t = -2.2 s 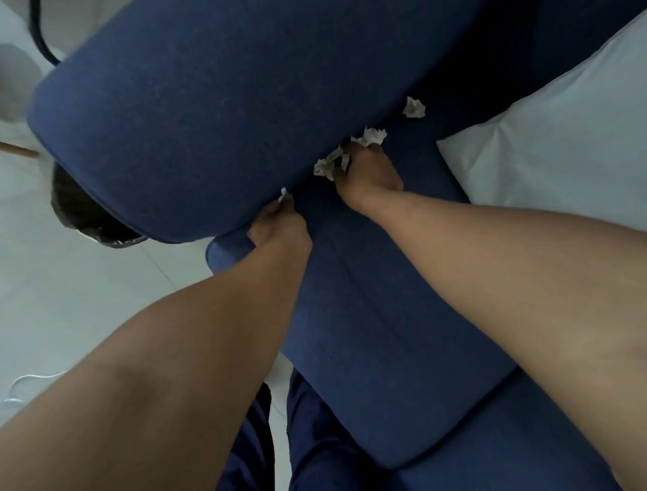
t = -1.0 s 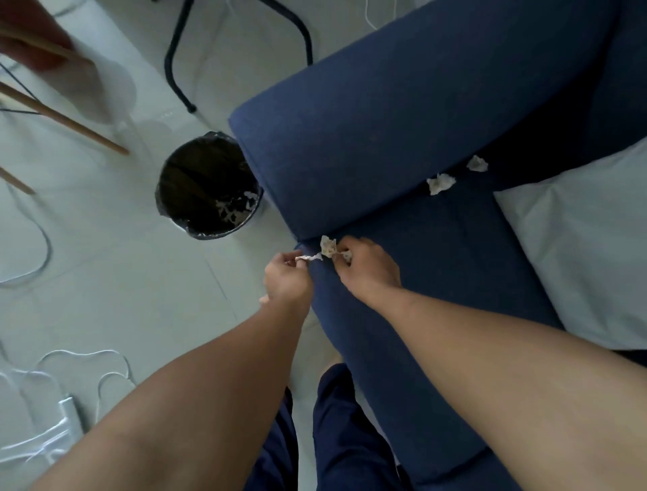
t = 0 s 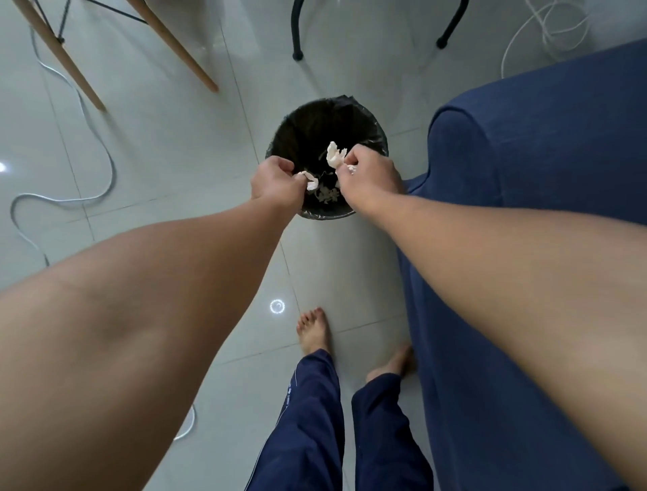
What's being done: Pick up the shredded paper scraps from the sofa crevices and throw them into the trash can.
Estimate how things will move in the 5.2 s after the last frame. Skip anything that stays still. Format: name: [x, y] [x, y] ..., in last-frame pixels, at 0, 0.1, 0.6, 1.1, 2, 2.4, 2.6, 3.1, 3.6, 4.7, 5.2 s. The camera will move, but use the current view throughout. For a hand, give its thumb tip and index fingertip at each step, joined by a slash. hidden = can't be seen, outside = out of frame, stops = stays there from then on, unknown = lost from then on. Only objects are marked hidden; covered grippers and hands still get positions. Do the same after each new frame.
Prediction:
white paper scrap: [619, 231] [619, 231] [619, 231] [619, 231] [619, 231] [619, 231] [619, 231] [627, 236] [619, 254] [597, 321] [435, 286]
white paper scrap: outside outside outside outside outside outside outside outside outside outside [503, 313]
left hand: [301, 174]/[294, 164] [306, 175]/[285, 155] [301, 188]/[282, 166] [339, 238]/[321, 220] [571, 315]/[548, 288] [645, 303]/[628, 273] outside/[641, 255] [616, 243]/[613, 228] [613, 253]/[611, 248] [603, 328]/[592, 316] [434, 291]/[429, 278]
right hand: [345, 163]/[347, 170] [341, 154]/[343, 161] [327, 178]/[336, 155] [376, 249]/[385, 230] [613, 329]/[605, 310] outside outside outside outside outside [508, 314]/[509, 324]

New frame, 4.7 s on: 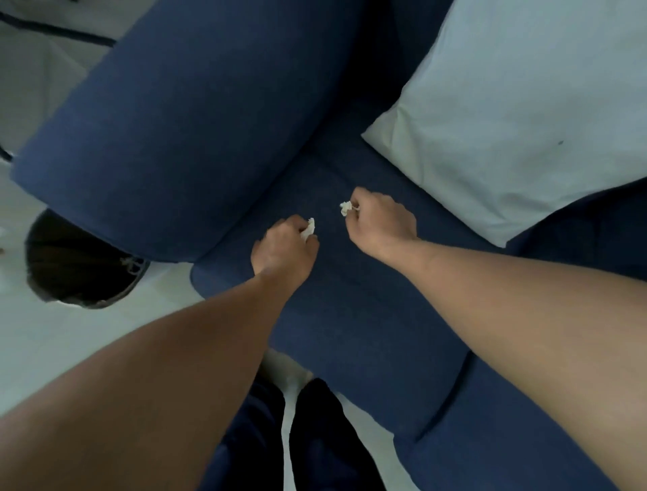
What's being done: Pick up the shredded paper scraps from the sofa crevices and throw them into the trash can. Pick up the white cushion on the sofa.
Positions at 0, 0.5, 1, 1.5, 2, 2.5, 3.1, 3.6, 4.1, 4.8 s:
white paper scrap: [308, 229] [176, 296] [35, 296] hidden hidden hidden hidden hidden hidden hidden
white paper scrap: [348, 208] [231, 279] [95, 314] [17, 271] hidden hidden hidden hidden hidden hidden
white cushion: [531, 106] [531, 106] [531, 106] [531, 106] [531, 106] [531, 106] [531, 106] [531, 106] [531, 106] [503, 113]
left hand: [311, 232]/[308, 227] [171, 301]/[173, 292] [26, 296]/[39, 299] [4, 307]/outside [13, 320]/[13, 311] [103, 316]/[106, 301] [271, 262]/[278, 267] [422, 239]/[416, 232] [500, 153]/[496, 146] [609, 4]/outside
right hand: [353, 207]/[357, 211] [232, 277]/[243, 282] [97, 310]/[111, 311] [33, 265]/[30, 267] [51, 295]/[58, 274] [136, 299]/[155, 291] [344, 267]/[357, 267] [488, 268]/[492, 272] [569, 205]/[569, 198] outside

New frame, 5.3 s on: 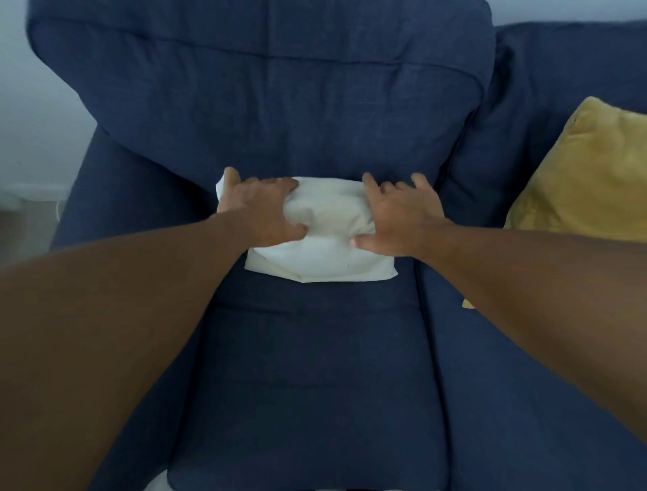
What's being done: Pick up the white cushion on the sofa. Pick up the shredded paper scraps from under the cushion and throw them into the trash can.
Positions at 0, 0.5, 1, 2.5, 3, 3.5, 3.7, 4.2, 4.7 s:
white cushion: [323, 225] [316, 286] [322, 323] [334, 341] stops
white paper scrap: hidden [278, 230] [278, 230] hidden hidden [270, 240] [264, 246] [220, 288] [40, 431]
white paper scrap: hidden [316, 228] [316, 228] [316, 228] [314, 230] [314, 236] [317, 240] [274, 261] [122, 359]
left hand: [309, 225]/[294, 185] [290, 353]/[287, 296] [285, 412]/[286, 354] [279, 233]/[268, 233] [283, 233]/[275, 233] [266, 239]/[266, 238] [259, 245]/[259, 244] [208, 292]/[210, 285] [24, 438]/[30, 432]
right hand: [350, 239]/[368, 174] [345, 355]/[359, 295] [334, 368]/[350, 355] [315, 227]/[320, 229] [309, 224]/[326, 222] [323, 231]/[326, 234] [325, 235]/[330, 237] [289, 252]/[294, 254] [130, 343]/[145, 340]

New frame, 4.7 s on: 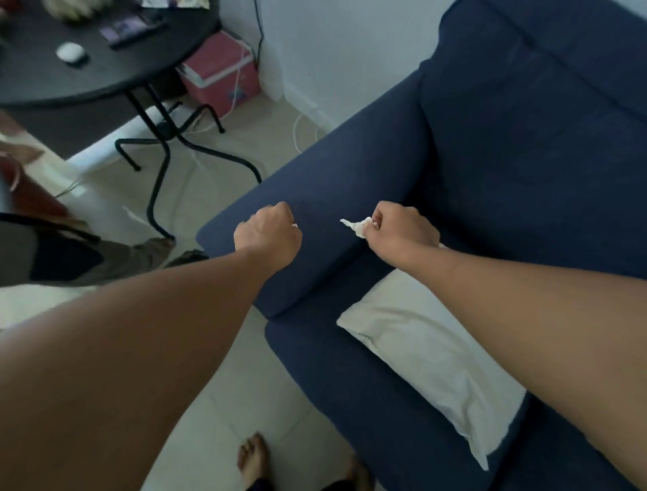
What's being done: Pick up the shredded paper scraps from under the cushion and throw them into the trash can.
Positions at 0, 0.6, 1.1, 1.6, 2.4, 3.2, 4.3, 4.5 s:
white paper scrap: [295, 226] [199, 268] [129, 298] hidden hidden hidden hidden hidden
white paper scrap: [358, 226] [186, 233] [132, 249] [122, 281] hidden hidden hidden hidden
left hand: [287, 222]/[287, 222] [144, 272]/[140, 270] [111, 280]/[107, 274] [61, 298]/[61, 284] [161, 238]/[161, 227] [401, 245]/[398, 238] [535, 287]/[515, 278] [539, 286]/[517, 281]
right hand: [371, 221]/[378, 227] [195, 223]/[205, 230] [141, 239]/[148, 242] [117, 263]/[131, 254] [205, 221]/[219, 222] [453, 262]/[458, 261] [563, 319]/[559, 326] [558, 317]/[555, 324]

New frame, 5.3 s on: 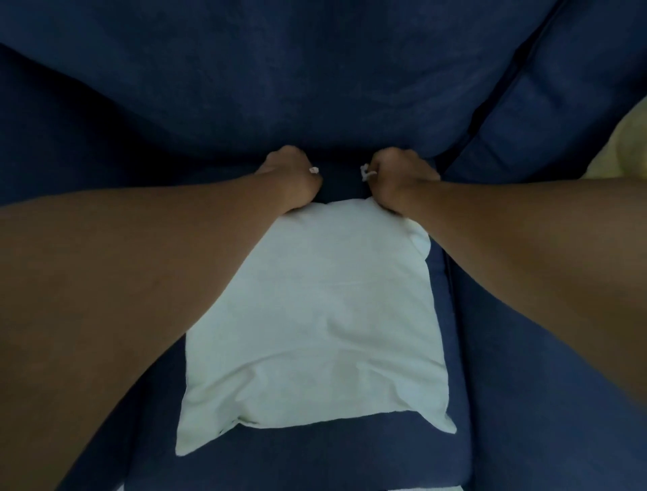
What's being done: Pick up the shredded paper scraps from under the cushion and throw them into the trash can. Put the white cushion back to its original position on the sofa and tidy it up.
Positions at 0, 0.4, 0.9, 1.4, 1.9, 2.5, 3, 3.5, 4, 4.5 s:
white paper scrap: [314, 170] [309, 176] [181, 271] outside outside outside hidden hidden hidden hidden
white paper scrap: [366, 173] [363, 180] [284, 222] [6, 432] outside outside outside hidden hidden hidden
left hand: [318, 174]/[310, 174] [303, 171]/[305, 172] [189, 241]/[195, 233] outside outside outside outside outside outside [57, 387]/[57, 350]
right hand: [377, 174]/[372, 176] [377, 164]/[375, 174] [291, 208]/[293, 221] outside/[28, 407] outside outside outside outside outside [224, 319]/[231, 277]

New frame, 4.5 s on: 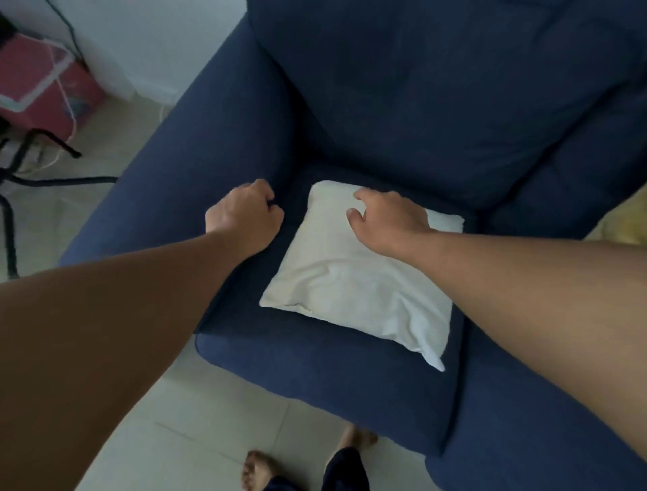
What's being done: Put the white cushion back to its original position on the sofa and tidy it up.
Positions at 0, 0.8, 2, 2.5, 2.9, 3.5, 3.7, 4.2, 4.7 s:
white cushion: [366, 271] [366, 271] [362, 259] [401, 166] [419, 142] [407, 148] [417, 137] stops
left hand: [273, 201]/[270, 192] [339, 202]/[332, 193] [315, 204]/[298, 240] [345, 112]/[339, 130] [355, 41]/[361, 88] [369, 52]/[347, 59] [365, 40]/[356, 48] [345, 31]/[346, 40] [421, 101]/[424, 63]
right hand: [353, 205]/[356, 196] [448, 239]/[454, 232] [425, 233]/[427, 263] [517, 161]/[501, 157] [532, 131]/[521, 138] [522, 100]/[516, 105] [542, 92]/[532, 93] [547, 83]/[550, 95] [468, 114]/[486, 85]

